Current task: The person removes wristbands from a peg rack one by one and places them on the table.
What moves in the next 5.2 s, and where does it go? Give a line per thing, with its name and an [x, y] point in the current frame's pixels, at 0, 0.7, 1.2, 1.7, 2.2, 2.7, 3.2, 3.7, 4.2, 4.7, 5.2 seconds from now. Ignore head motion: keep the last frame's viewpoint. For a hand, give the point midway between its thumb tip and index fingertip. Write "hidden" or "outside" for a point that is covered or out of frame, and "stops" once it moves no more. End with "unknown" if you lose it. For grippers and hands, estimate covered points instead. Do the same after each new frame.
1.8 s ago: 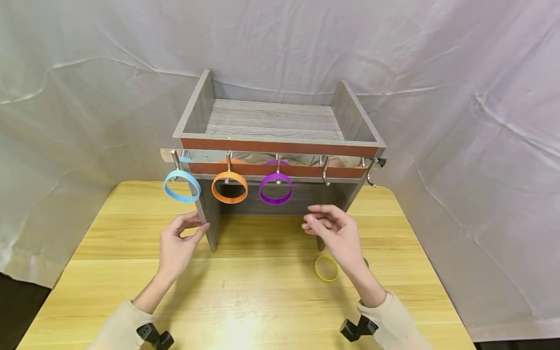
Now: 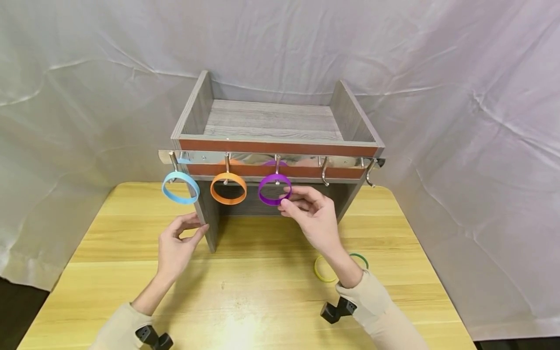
purple wristband: [275, 190] [273, 192] [273, 193] [275, 194] [276, 201] [284, 210] [292, 218] [301, 226] [303, 238] [303, 248] [302, 259]
right hand: [285, 198] [285, 200] [287, 199] [290, 198] [292, 203] [298, 212] [305, 221] [312, 230] [313, 241] [313, 251] [313, 260]

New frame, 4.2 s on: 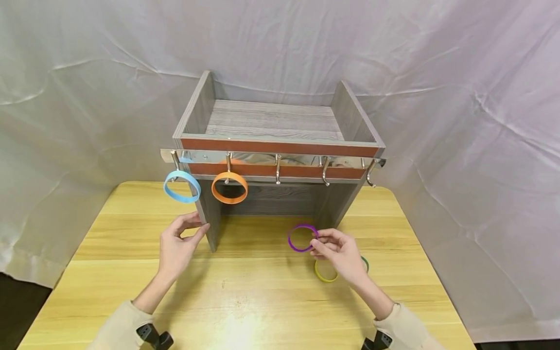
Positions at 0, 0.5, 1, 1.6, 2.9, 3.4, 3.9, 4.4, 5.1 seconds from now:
purple wristband: [304, 238] [303, 248] [302, 259] [302, 263] [297, 269] stops
right hand: [314, 241] [314, 251] [313, 260] [311, 264] [307, 268] [308, 268] [309, 268] [322, 259] [339, 239]

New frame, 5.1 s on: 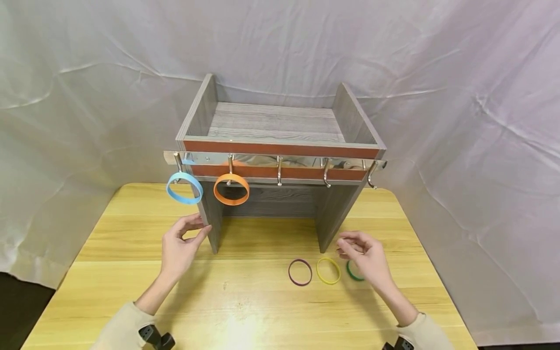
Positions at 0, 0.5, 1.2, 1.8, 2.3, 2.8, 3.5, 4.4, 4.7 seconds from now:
right hand: [341, 240] [353, 223] [351, 214] stops

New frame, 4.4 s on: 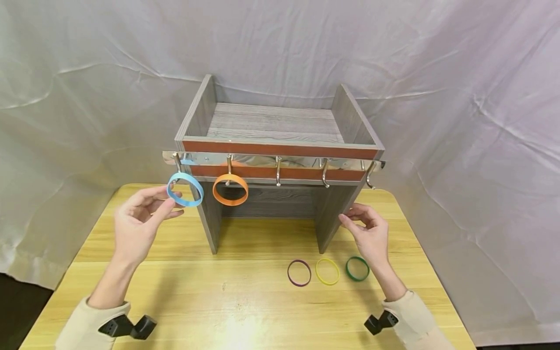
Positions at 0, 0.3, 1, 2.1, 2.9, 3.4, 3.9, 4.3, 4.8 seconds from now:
light blue wristband: [185, 190] [186, 191] [183, 192] [174, 188] [178, 211] [209, 228] [236, 245] [247, 253] [257, 261]
left hand: [176, 196] [178, 201] [173, 201] [161, 193] [164, 216] [197, 231] [225, 247] [238, 254] [248, 260]

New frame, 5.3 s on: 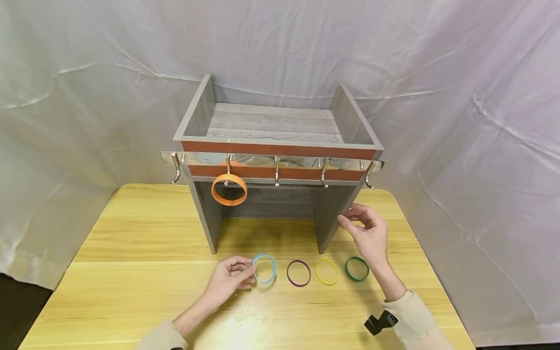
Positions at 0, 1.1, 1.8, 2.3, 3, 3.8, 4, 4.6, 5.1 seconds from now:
left hand: [257, 267] [265, 271] [261, 272] [249, 264] [232, 240] [218, 214] [217, 206] [221, 195] [220, 195]

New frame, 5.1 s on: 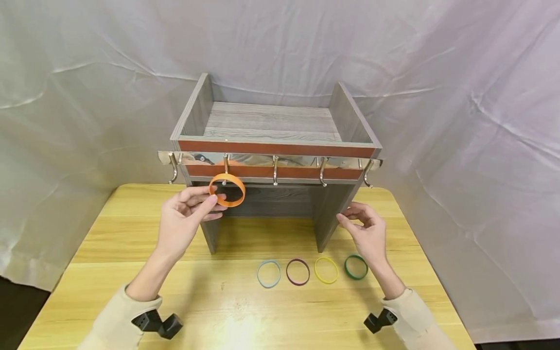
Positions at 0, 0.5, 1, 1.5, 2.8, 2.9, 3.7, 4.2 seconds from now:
orange wristband: [227, 191] [225, 189] [220, 189] [219, 191] [225, 202] [227, 204] [242, 229] [239, 246]
left hand: [218, 195] [213, 194] [208, 190] [205, 191] [212, 201] [213, 204] [229, 228] [229, 243]

